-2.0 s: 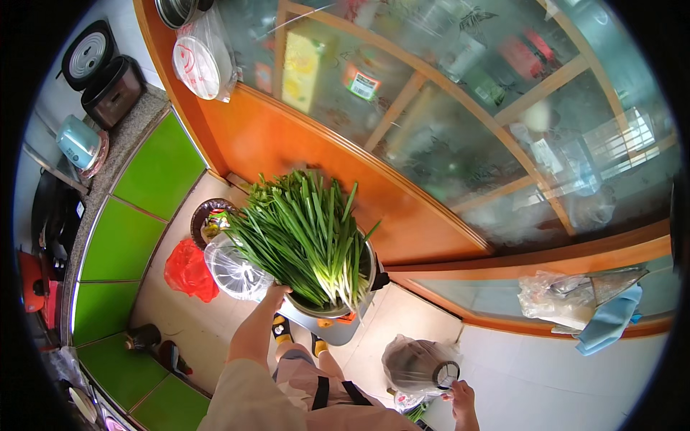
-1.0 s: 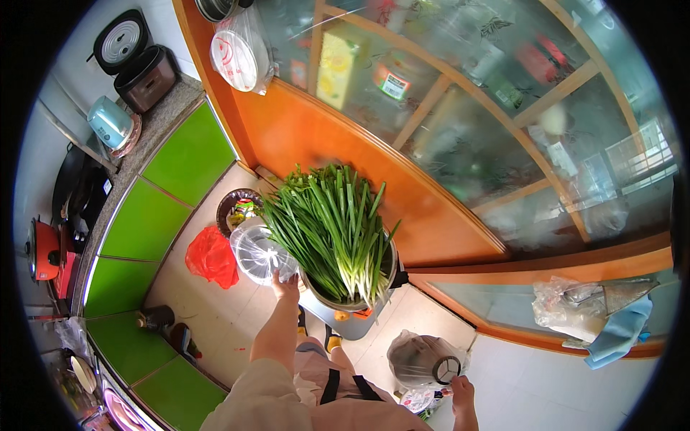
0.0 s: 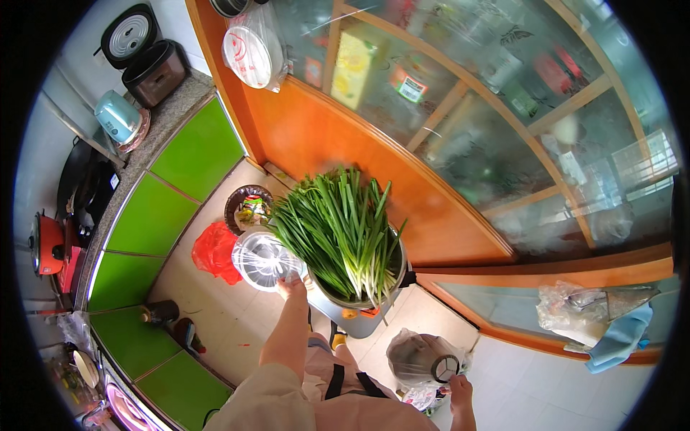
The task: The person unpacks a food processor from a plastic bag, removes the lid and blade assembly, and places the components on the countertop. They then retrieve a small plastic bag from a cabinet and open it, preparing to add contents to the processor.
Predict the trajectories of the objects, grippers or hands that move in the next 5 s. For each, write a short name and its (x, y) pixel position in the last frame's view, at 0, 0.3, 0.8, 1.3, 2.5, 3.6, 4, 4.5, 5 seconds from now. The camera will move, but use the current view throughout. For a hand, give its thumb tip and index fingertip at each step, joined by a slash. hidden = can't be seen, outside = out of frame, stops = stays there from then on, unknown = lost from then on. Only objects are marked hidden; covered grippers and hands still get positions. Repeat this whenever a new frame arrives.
black and silver food processor motor unit: (442, 367) (442, 364) (435, 367) (330, 414) outside hidden hidden hidden hidden
translucent plastic bag: (415, 357) (414, 353) (405, 357) (311, 388) outside outside stops
left hand: (279, 276)/(281, 275) (288, 274)/(294, 270) (281, 294)/(287, 297) (284, 365)/(297, 349) outside outside outside outside outside
right hand: (452, 377)/(450, 383) (452, 374)/(449, 380) (447, 374)/(446, 382) (364, 405)/(378, 404) unknown

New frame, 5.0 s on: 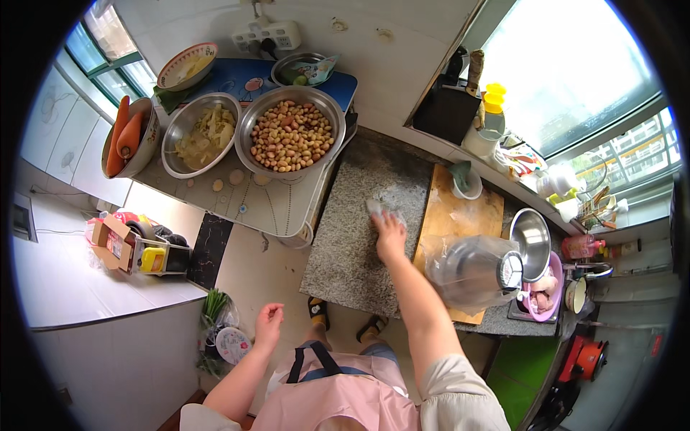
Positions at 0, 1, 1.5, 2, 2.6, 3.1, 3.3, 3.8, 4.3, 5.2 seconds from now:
white wiping cloth: (383, 212) (356, 192) (366, 170) (342, 194) (407, 193) (378, 211) (374, 243) (399, 224) (368, 257) (488, 337)
left hand: (279, 310)/(281, 307) (306, 307)/(308, 302) (313, 298)/(314, 295) (301, 310)/(303, 307) (306, 321)/(308, 317) (288, 320)/(292, 319) (289, 313)/(296, 314) (280, 316)/(288, 319) (297, 308)/(304, 312) (473, 316)/(479, 315)
right hand: (384, 234)/(376, 216) (373, 203)/(373, 184) (381, 174)/(373, 164) (333, 212)/(329, 195) (392, 204)/(410, 194) (355, 228)/(366, 210) (358, 263)/(366, 243) (376, 237)/(400, 223) (341, 270)/(354, 254) (495, 340)/(508, 330)

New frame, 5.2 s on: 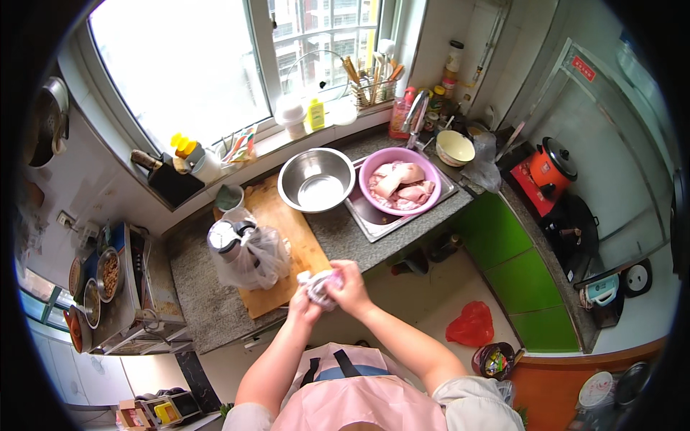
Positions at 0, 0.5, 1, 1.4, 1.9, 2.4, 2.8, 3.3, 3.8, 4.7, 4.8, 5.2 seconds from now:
white wiping cloth: (319, 287) (380, 235) (376, 218) (374, 225) hidden hidden hidden (363, 224) (309, 292) (199, 321) (213, 322) (221, 320)
left hand: (309, 279)/(316, 273) (374, 234)/(380, 231) (380, 214)/(381, 215) (385, 222)/(381, 225) (381, 222)/(383, 230) (377, 220)/(377, 229) (382, 225)/(381, 232) (363, 228)/(357, 226) (287, 300)/(286, 301) (189, 344)/(188, 342) (208, 357)/(208, 353) (222, 364)/(216, 359)
right hand: (330, 282)/(334, 264) (385, 219)/(380, 222) (367, 211)/(363, 212) (355, 218)/(358, 223) (359, 219)/(363, 227) (360, 220)/(365, 227) (364, 227)/(369, 231) (367, 226)/(359, 213) (323, 286)/(309, 277) (226, 322)/(210, 315) (240, 331)/(226, 326) (231, 344)/(216, 336)

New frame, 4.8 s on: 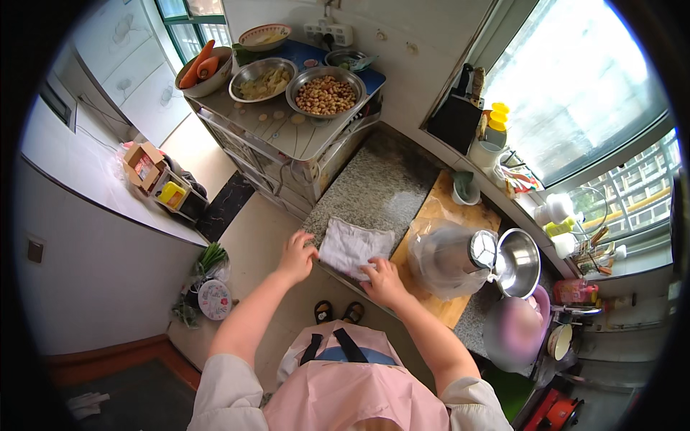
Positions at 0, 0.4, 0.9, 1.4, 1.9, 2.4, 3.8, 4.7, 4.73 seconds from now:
translucent plastic bag: (443, 262) (443, 262) (443, 262) (443, 262) (443, 262) (443, 262) (443, 262) (469, 276) (469, 277)
white wiping cloth: (356, 247) (350, 242) (378, 166) (405, 187) (398, 192) (374, 237) (472, 268) (476, 306) (476, 306)
left hand: (308, 255)/(314, 255) (307, 271)/(307, 260) (266, 269)/(267, 262) (258, 253)/(261, 248) (254, 243)/(257, 243) (291, 261)/(294, 261) (360, 290)/(362, 289) (481, 277)/(487, 273) (480, 277)/(486, 273)
right hand: (367, 282)/(364, 267) (331, 266)/(329, 246) (360, 169)/(368, 154) (395, 196)/(415, 191) (386, 189)/(407, 184) (360, 238)/(380, 228) (459, 274)/(469, 265) (480, 276)/(483, 268) (482, 275)/(483, 268)

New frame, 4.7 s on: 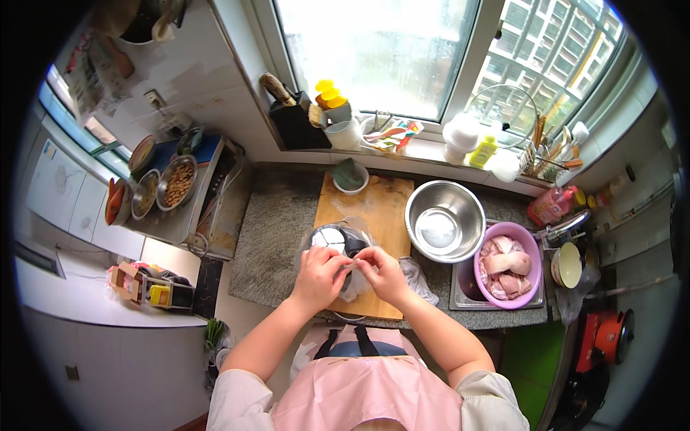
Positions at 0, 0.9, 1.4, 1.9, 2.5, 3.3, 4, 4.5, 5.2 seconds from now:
translucent plastic bag: (348, 272) (339, 279) (341, 279) (342, 279) (334, 270) (349, 274) (345, 289) (355, 295) (355, 295)
left hand: (347, 270)/(348, 265) (343, 273)/(344, 268) (343, 269)/(343, 265) (343, 267)/(352, 262) (287, 226)/(292, 225) (314, 243)/(320, 242) (303, 271)/(304, 265) (316, 264)/(315, 266) (316, 258)/(314, 258)
right hand: (359, 264)/(358, 257) (354, 270)/(356, 261) (359, 266)/(363, 261) (359, 271)/(362, 257) (376, 304)/(380, 287) (384, 266)/(382, 270) (386, 293)/(390, 276) (368, 253)/(362, 230) (376, 252)/(371, 252)

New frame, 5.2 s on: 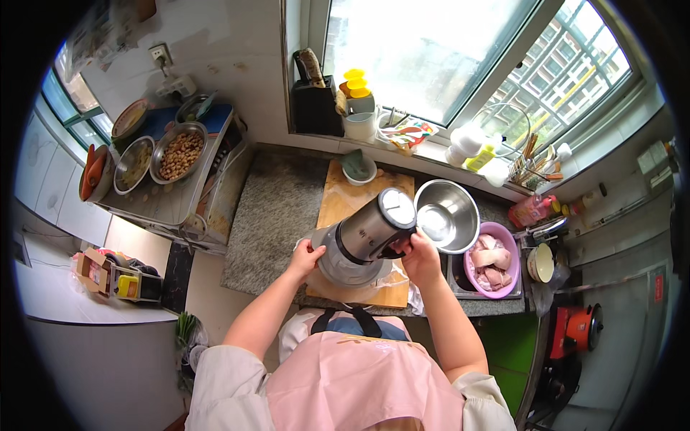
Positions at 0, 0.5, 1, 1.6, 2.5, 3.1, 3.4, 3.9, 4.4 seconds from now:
black and silver food processor motor unit: (376, 225) (439, 219) (479, 250) (498, 256) (446, 203) (397, 188) (392, 195) stops
clear round food processor lid: (347, 259) (353, 253) (353, 254) (392, 210) (379, 197) (379, 203) stops
steel food processor bowl with blade: (348, 270) (348, 270) (348, 270) (348, 270) (348, 270) (348, 270) (348, 270) (348, 261) (356, 243)
left hand: (325, 246)/(320, 247) (323, 246)/(319, 247) (322, 249)/(313, 241) (347, 196)/(342, 190) (354, 195)/(353, 193) (356, 210)/(352, 209) (338, 199)/(335, 198) (317, 266)/(317, 262) (305, 253)/(318, 255)
right hand: (413, 238)/(406, 238) (477, 229)/(466, 242) (508, 268)/(496, 277) (526, 277)/(512, 285) (467, 227)/(462, 234) (397, 201)/(399, 202) (393, 213)/(398, 214) (383, 264)/(388, 259) (396, 252)/(396, 243)

